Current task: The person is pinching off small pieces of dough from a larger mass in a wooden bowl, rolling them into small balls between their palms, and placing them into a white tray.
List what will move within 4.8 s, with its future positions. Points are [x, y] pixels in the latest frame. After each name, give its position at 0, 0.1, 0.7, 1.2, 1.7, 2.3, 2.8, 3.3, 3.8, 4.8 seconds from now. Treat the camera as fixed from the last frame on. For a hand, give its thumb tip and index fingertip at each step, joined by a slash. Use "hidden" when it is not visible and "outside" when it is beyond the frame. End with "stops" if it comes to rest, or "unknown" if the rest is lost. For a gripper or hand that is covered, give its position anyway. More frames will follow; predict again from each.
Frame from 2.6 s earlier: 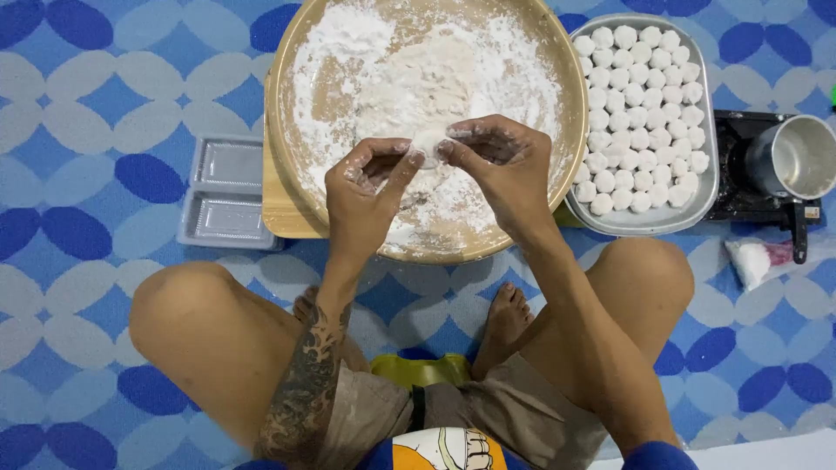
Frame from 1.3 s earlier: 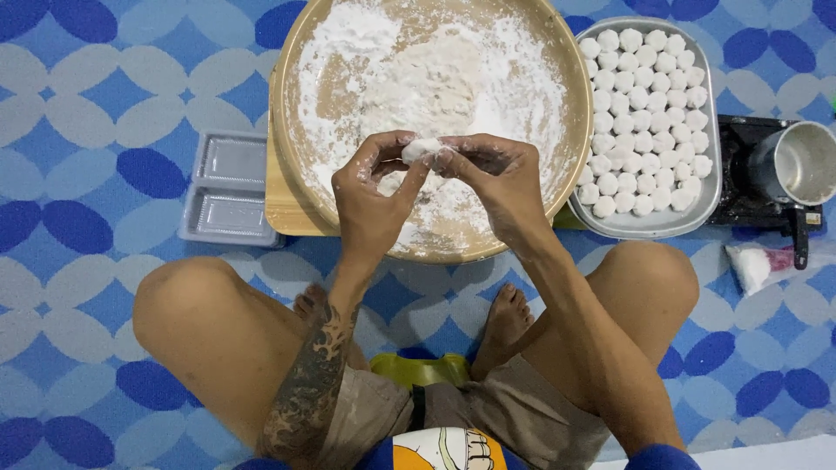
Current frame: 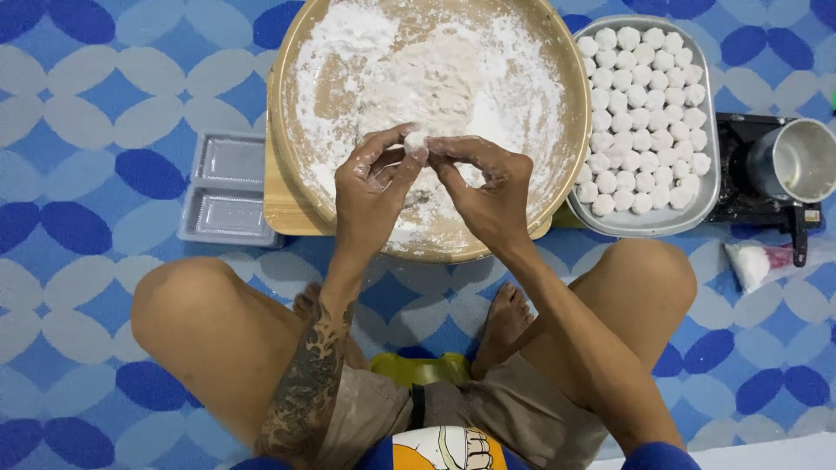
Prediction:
small white dough ball: [417, 142] [422, 143] [416, 144] [423, 151] [431, 146] [434, 148] [433, 144] [439, 149] [431, 144] [430, 148]
left hand: [423, 152]/[415, 128] [421, 152]/[415, 129] [403, 144]/[401, 125] [411, 148]/[409, 129] [428, 153]/[418, 132] [446, 168]/[424, 134] [431, 158]/[420, 139] [428, 153]/[424, 141] [427, 152]/[416, 135] [431, 153]/[416, 149]
right hand: [430, 154]/[432, 138] [432, 152]/[442, 117] [426, 158]/[441, 113] [427, 147]/[430, 128] [425, 152]/[437, 135] [431, 152]/[435, 133] [433, 151]/[440, 123] [439, 161]/[439, 128] [434, 148]/[438, 129] [423, 156]/[427, 129]

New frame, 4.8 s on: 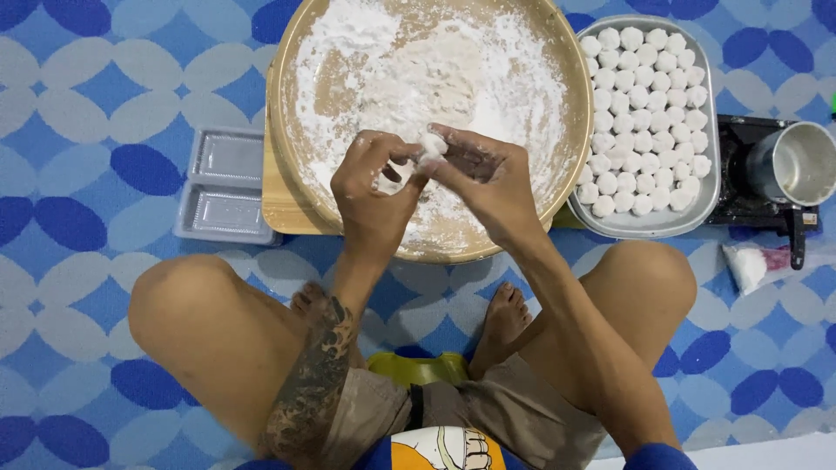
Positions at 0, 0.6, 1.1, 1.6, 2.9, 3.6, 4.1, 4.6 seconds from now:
left hand: [432, 153]/[417, 148] [445, 161]/[422, 127] [447, 162]/[432, 136] [431, 158]/[422, 142] [432, 147]/[423, 132] [413, 139]/[406, 122] [430, 139]/[424, 129] [436, 145]/[432, 124]
right hand: [424, 156]/[428, 128] [447, 138]/[439, 130] [449, 137]/[442, 127] [454, 143]/[444, 144] [436, 152]/[456, 122] [429, 152]/[440, 125] [436, 149]/[447, 122] [447, 148]/[460, 128]

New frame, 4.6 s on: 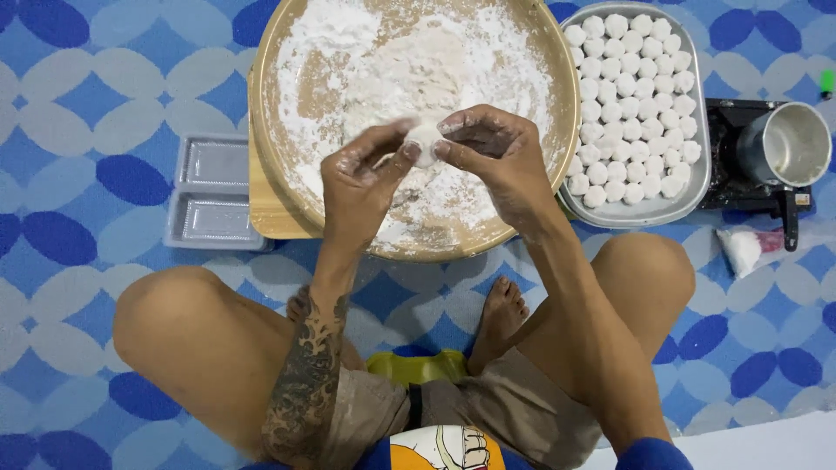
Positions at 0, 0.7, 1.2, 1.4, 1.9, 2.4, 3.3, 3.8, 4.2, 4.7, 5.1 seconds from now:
small white dough ball: [423, 142] [445, 148] [477, 127] [508, 138] [498, 144] [495, 149] [498, 144] [496, 144] [490, 148] [491, 144] [468, 140]
left hand: [419, 147]/[414, 126] [433, 140]/[427, 124] [443, 148]/[437, 111] [426, 163]/[414, 131] [416, 180]/[407, 148] [414, 183]/[405, 151] [418, 191]/[410, 160] [418, 195]/[412, 165] [419, 199]/[412, 167] [416, 205]/[408, 173] [436, 193]/[428, 167]
right hand: [430, 149]/[443, 129] [448, 151]/[454, 130] [483, 133]/[489, 110] [502, 139]/[516, 121] [498, 145]/[502, 145] [501, 149]/[511, 134] [501, 149]/[496, 139] [494, 147]/[499, 150] [488, 149]/[490, 156] [489, 147]/[495, 138] [468, 141]/[476, 128]

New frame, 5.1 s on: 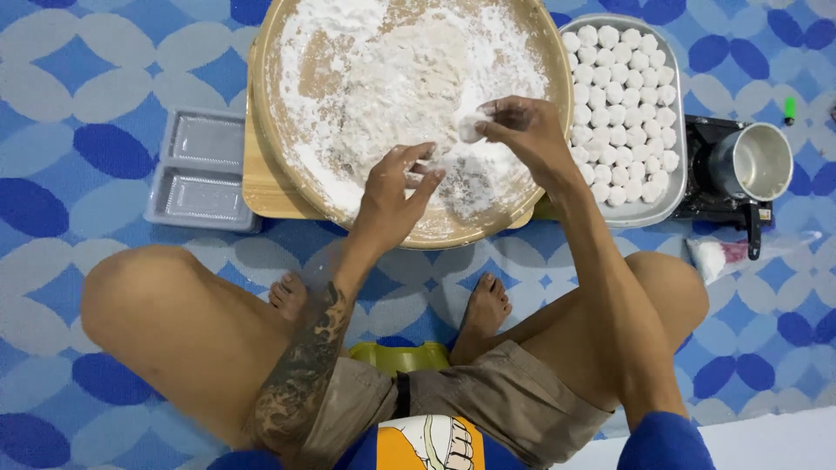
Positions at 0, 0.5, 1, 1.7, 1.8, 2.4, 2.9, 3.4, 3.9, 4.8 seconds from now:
small white dough ball: [472, 128] [449, 145] [442, 141] [446, 143] [447, 144] [445, 149] [445, 149] [443, 141] stops
left hand: [441, 174]/[433, 149] [443, 146]/[440, 134] [440, 146]/[431, 127] [439, 144]/[434, 121] [441, 151]/[435, 130] [436, 138]/[434, 125] [433, 144]/[444, 123] [439, 144]/[431, 123] [440, 142]/[442, 111] [447, 147]/[444, 121]
right hand: [472, 128]/[479, 116] [447, 155]/[455, 148] [451, 150]/[449, 142] [448, 143]/[452, 150] [450, 142]/[450, 142] [449, 158]/[454, 143] [450, 149]/[451, 132] [448, 142]/[450, 133] [452, 136]/[453, 134] [453, 135]/[453, 140]

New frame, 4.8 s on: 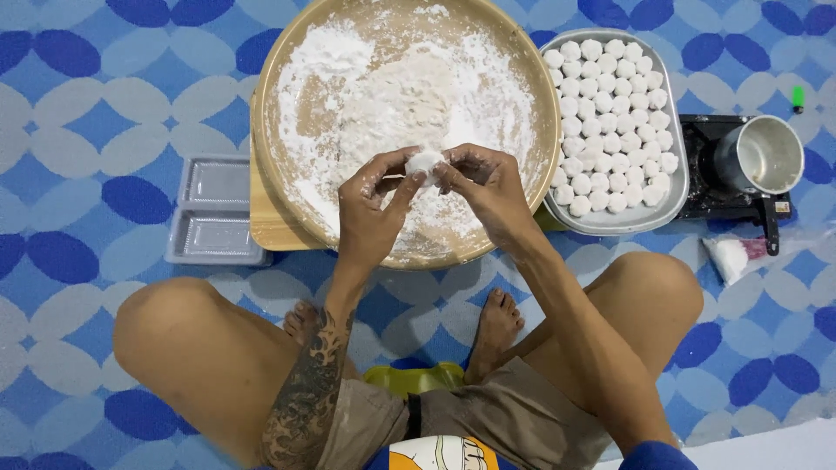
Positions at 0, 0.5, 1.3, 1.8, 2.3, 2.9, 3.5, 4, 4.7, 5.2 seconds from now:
left hand: [425, 175]/[420, 152] [424, 178]/[408, 145] [421, 173]/[416, 150] [415, 166]/[412, 137] [421, 171]/[414, 140] [417, 173]/[406, 145] [422, 177]/[412, 155] [429, 179]/[417, 157] stops

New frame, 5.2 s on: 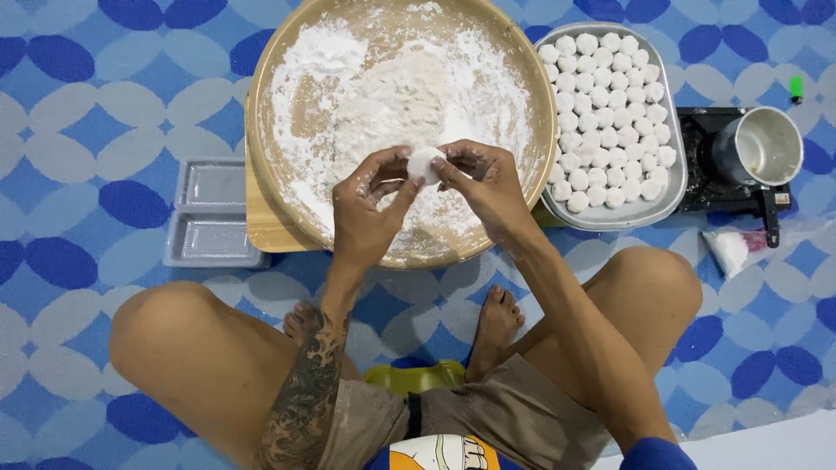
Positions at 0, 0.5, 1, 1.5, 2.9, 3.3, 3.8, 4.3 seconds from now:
small white dough ball: [425, 164] [426, 167] [433, 162] [551, 165] [591, 204] [589, 219] stops
left hand: [423, 181]/[414, 151] [424, 179]/[415, 150] [426, 178]/[414, 146] [494, 212]/[492, 179] [575, 233]/[588, 219] [468, 193]/[478, 179] [382, 221]/[381, 170] [383, 207]/[385, 183]
right hand: [427, 162]/[429, 159] [429, 162]/[431, 162] [435, 164]/[440, 149] [550, 167]/[559, 153] [601, 207]/[605, 197] [510, 178]/[514, 155] [410, 213]/[396, 181] [414, 203]/[413, 194]

